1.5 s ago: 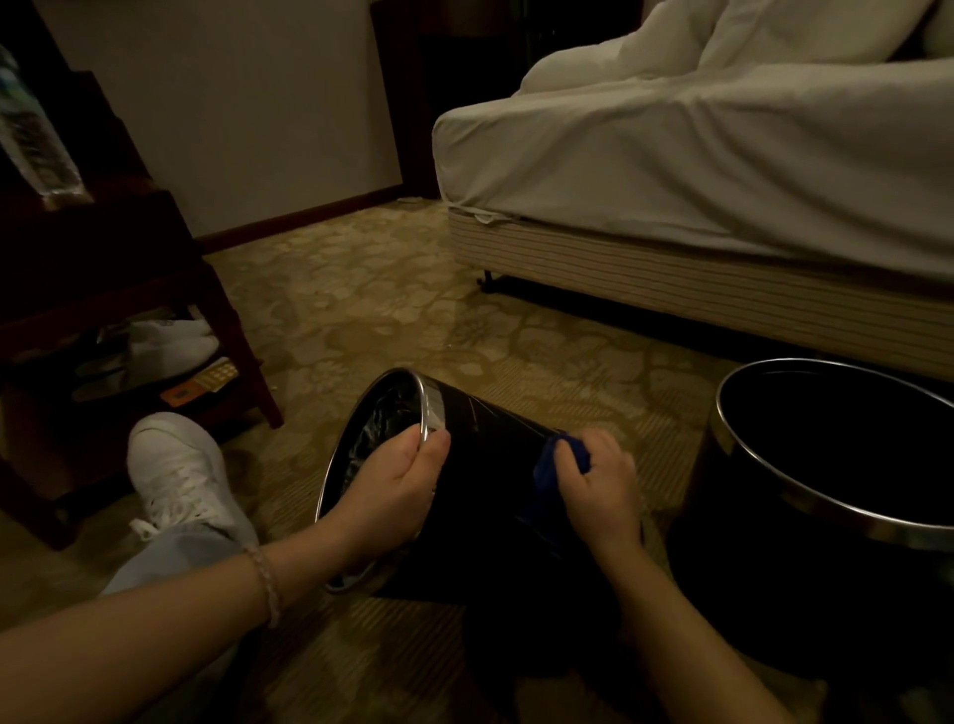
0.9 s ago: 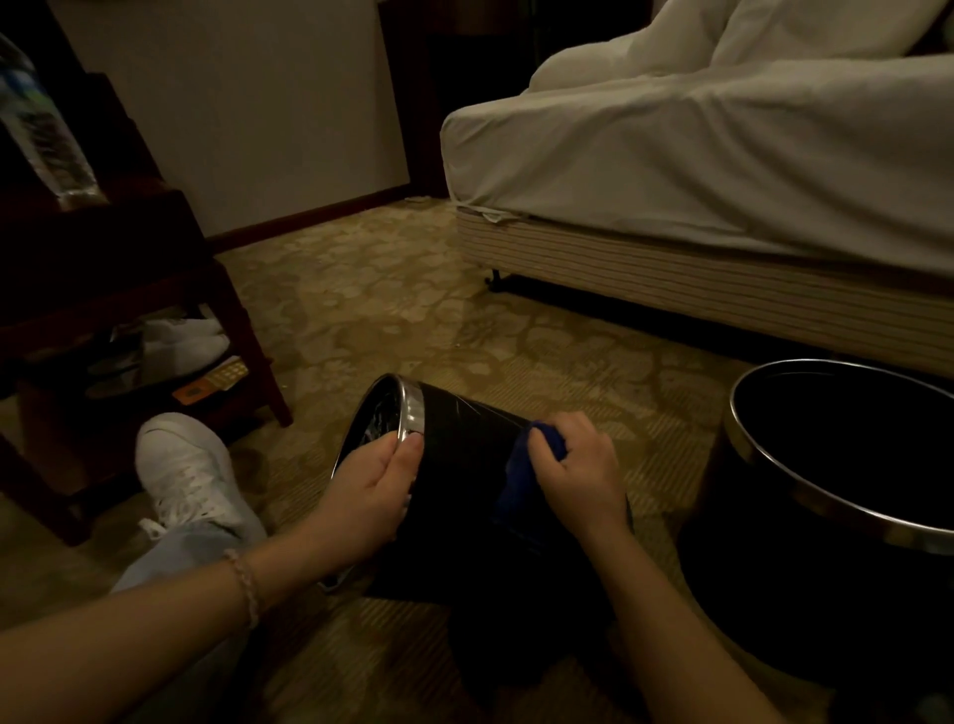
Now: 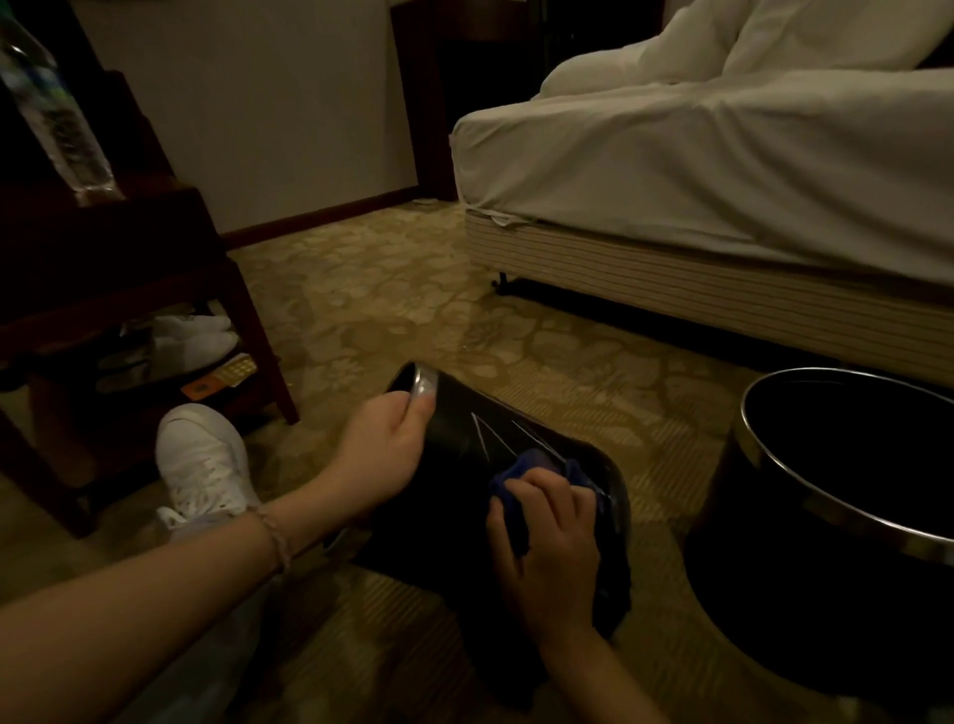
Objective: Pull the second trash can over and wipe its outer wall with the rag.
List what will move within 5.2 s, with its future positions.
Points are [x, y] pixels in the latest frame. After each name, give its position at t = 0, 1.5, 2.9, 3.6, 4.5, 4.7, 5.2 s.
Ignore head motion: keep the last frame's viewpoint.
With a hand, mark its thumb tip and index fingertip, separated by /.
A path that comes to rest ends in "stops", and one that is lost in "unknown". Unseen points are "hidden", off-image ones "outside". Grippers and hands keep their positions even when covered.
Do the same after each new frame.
black trash can with silver rim: [477, 493] [482, 506] [463, 495] [459, 497] [445, 514] [435, 517] [448, 521]
blue rag: [534, 485] [557, 496] [500, 499] [567, 511] [530, 492] [515, 487] [476, 489]
left hand: [431, 387]/[435, 430] [407, 413]/[427, 457] [449, 417]/[452, 460] [427, 412]/[460, 449] [412, 434]/[434, 485] [373, 388]/[403, 443] [405, 423]/[431, 463]
right hand: [498, 502]/[507, 488] [563, 467]/[567, 479] [468, 520]/[474, 502] [563, 495]/[558, 498] [521, 475]/[525, 468] [500, 480]/[509, 472] [439, 507]/[450, 493]

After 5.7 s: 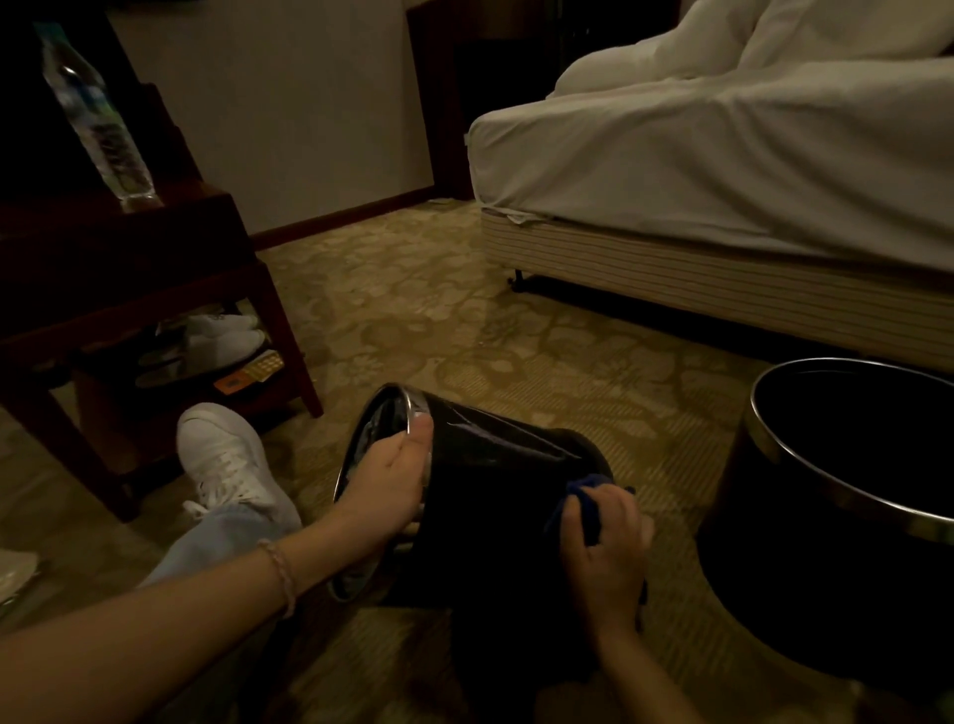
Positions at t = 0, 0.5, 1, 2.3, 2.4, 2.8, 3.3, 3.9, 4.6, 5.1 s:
black trash can with silver rim: [474, 505] [478, 502] [481, 501] [475, 485] [474, 486] [484, 470] [485, 480] [478, 474] [456, 488] [452, 494]
blue rag: [581, 511] [470, 462] [533, 490] [581, 518] [579, 516] [578, 536] [501, 455] [527, 471] [524, 477] [550, 494]
left hand: [428, 408]/[454, 462] [429, 401]/[458, 454] [453, 402]/[479, 453] [426, 372]/[444, 405] [422, 378]/[437, 411] [443, 416]/[439, 454] [461, 436]/[467, 474] [456, 420]/[460, 468] [413, 383]/[443, 418] [403, 391]/[422, 414]
right hand: [575, 500]/[576, 496] [464, 456]/[465, 449] [525, 483]/[525, 481] [570, 516]/[570, 511] [567, 514]/[567, 510] [555, 530]/[562, 522] [476, 473]/[483, 453] [514, 467]/[510, 463] [519, 468]/[521, 473] [551, 482]/[550, 484]

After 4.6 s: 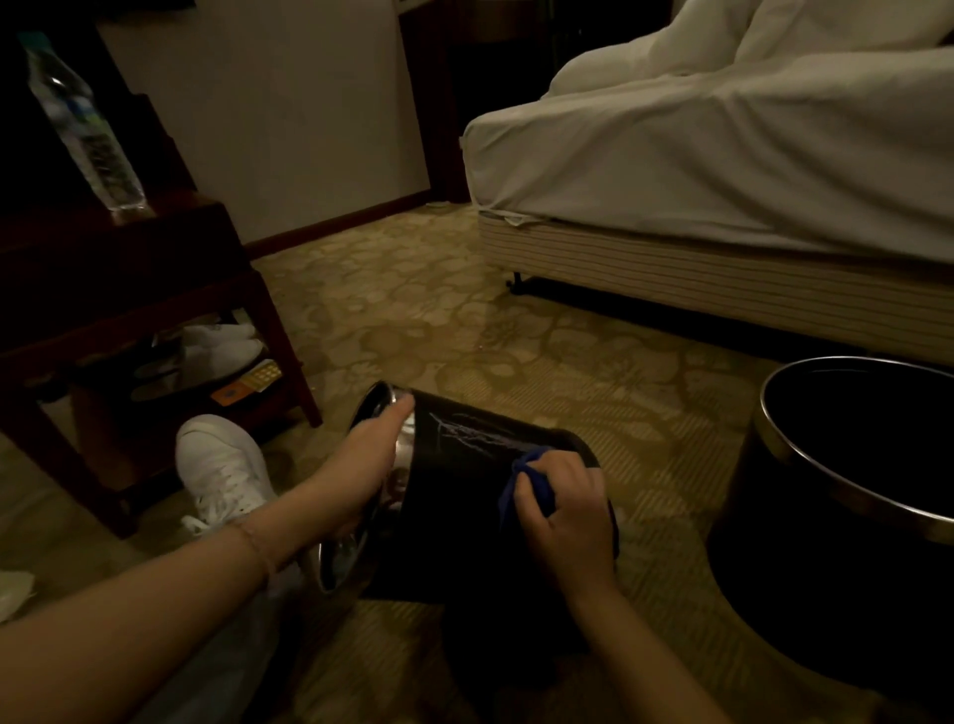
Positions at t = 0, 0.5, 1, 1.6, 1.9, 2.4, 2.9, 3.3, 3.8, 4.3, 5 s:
black trash can with silver rim: [459, 500] [454, 505] [459, 504] [475, 509] [483, 511] [487, 512] [493, 504] [473, 496] [493, 480] [489, 489] [503, 495]
blue rag: [529, 487] [556, 503] [483, 485] [516, 512] [482, 476] [597, 505] [494, 463] [580, 506] [599, 551] [568, 468] [580, 495]
left hand: [412, 392]/[444, 428] [402, 401]/[422, 424] [396, 397]/[425, 431] [427, 413]/[451, 448] [438, 422]/[457, 466] [460, 426]/[479, 469] [466, 395]/[477, 461] [423, 391]/[444, 422] [482, 358]/[486, 402] [490, 368]/[487, 415] [529, 399]/[510, 418]
right hand: [524, 478]/[525, 482] [557, 491]/[556, 493] [448, 507]/[452, 496] [484, 537]/[492, 519] [462, 487]/[464, 477] [600, 475]/[603, 487] [485, 452]/[485, 441] [586, 484]/[586, 487] [567, 560]/[575, 553] [578, 436]/[577, 444] [582, 482]/[581, 477]

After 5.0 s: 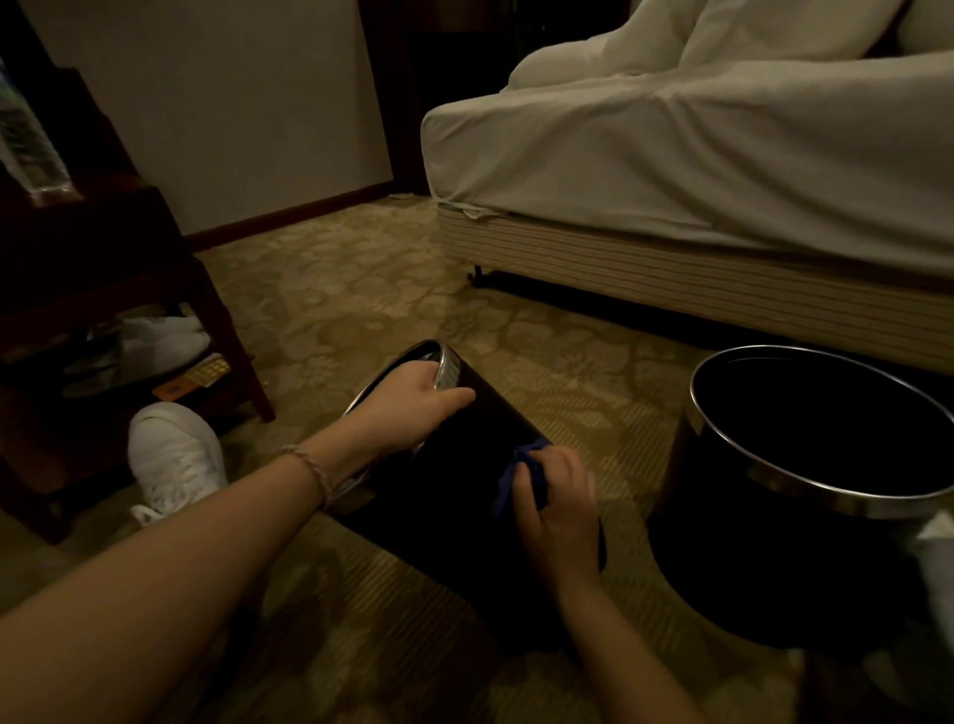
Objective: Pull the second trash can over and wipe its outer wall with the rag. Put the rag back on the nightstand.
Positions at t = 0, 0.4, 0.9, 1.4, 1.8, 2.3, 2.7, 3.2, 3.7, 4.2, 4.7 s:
black trash can with silver rim: [455, 485] [489, 507] [526, 534] [522, 506] stops
blue rag: [522, 481] [587, 526] [697, 596] [609, 578] [25, 464] outside hidden hidden hidden hidden hidden
left hand: [471, 389]/[453, 408] [521, 419]/[492, 434] [620, 575]/[600, 529] [309, 505]/[287, 467] unknown
right hand: [523, 469]/[524, 464] [579, 510]/[588, 520] [693, 528]/[710, 530] [533, 433]/[575, 428] outside outside unknown

